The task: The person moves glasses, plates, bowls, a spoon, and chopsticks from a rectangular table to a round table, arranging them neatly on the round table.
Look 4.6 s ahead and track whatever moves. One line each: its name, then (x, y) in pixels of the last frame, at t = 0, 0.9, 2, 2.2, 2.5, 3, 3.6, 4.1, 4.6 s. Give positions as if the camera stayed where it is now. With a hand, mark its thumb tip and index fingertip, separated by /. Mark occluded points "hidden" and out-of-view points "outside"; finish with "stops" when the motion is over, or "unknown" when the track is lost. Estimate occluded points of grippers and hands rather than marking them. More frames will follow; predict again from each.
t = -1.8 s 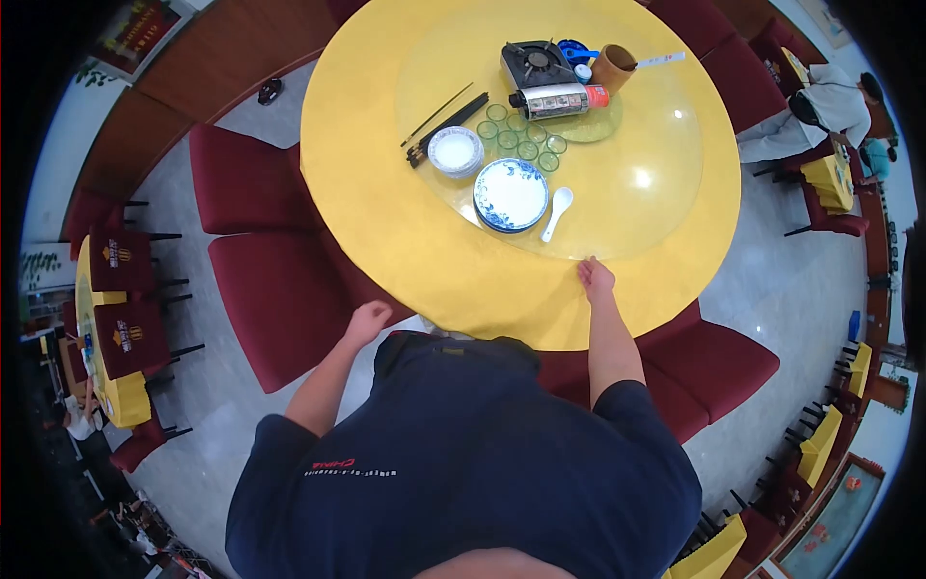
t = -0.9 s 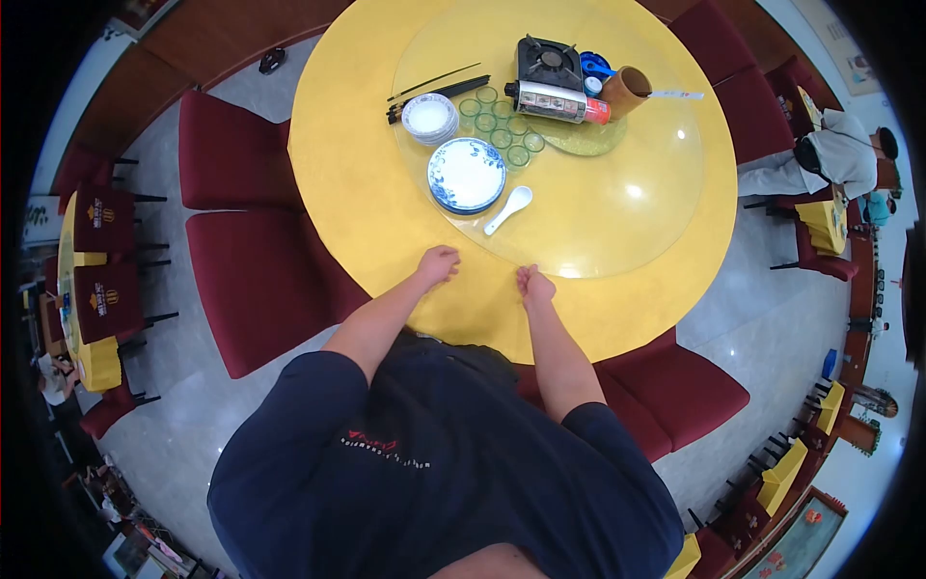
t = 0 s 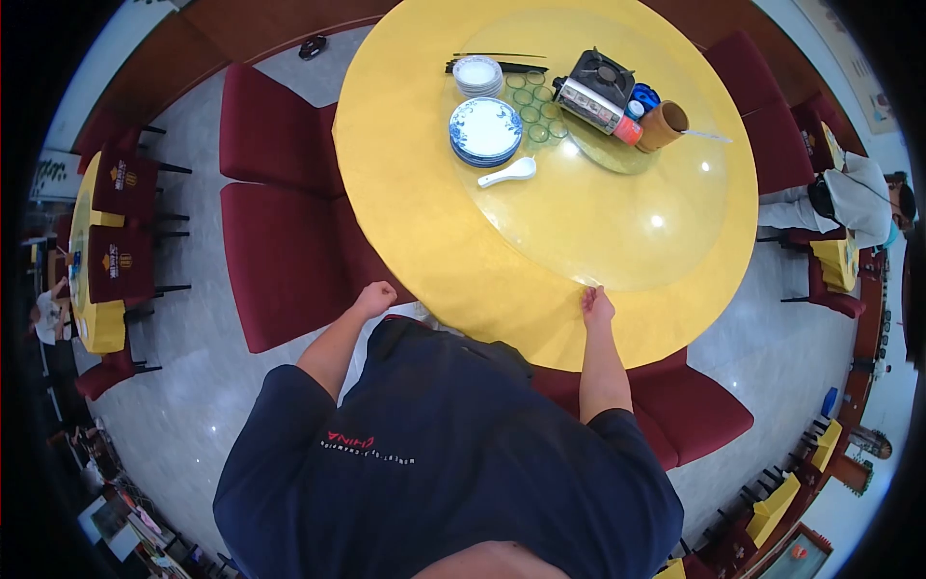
round glass turntable: (596, 148) (601, 155) (595, 172) (596, 170) (601, 170) (588, 168) stops
left hand: (393, 296)/(393, 296) (378, 315)/(377, 315) (376, 341)/(377, 342) (370, 346)/(371, 346) (360, 360)/(362, 359) (327, 434)/(328, 435) (240, 441)/(240, 434) (219, 390)/(222, 390) (188, 260)/(191, 260)
right hand: (601, 285)/(594, 287) (570, 287)/(564, 287) (580, 304)/(574, 305) (574, 302)/(568, 303) (559, 299)/(553, 300) (449, 328)/(449, 325) (367, 426)/(369, 428) (216, 293)/(235, 277) (229, 156)/(238, 134)

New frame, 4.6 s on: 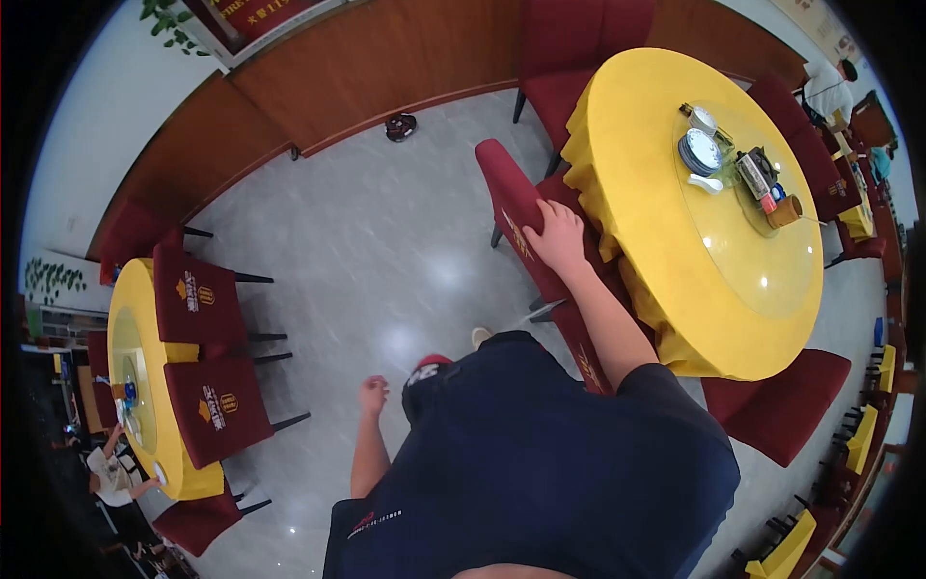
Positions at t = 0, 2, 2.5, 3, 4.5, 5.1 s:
blue-and-white floral plate: (703, 148) (703, 148) hidden hidden (675, 66) (675, 66)
left hand: (384, 383)/(385, 381) outside unknown
right hand: (530, 232)/(545, 203) (617, 118)/(618, 128) unknown

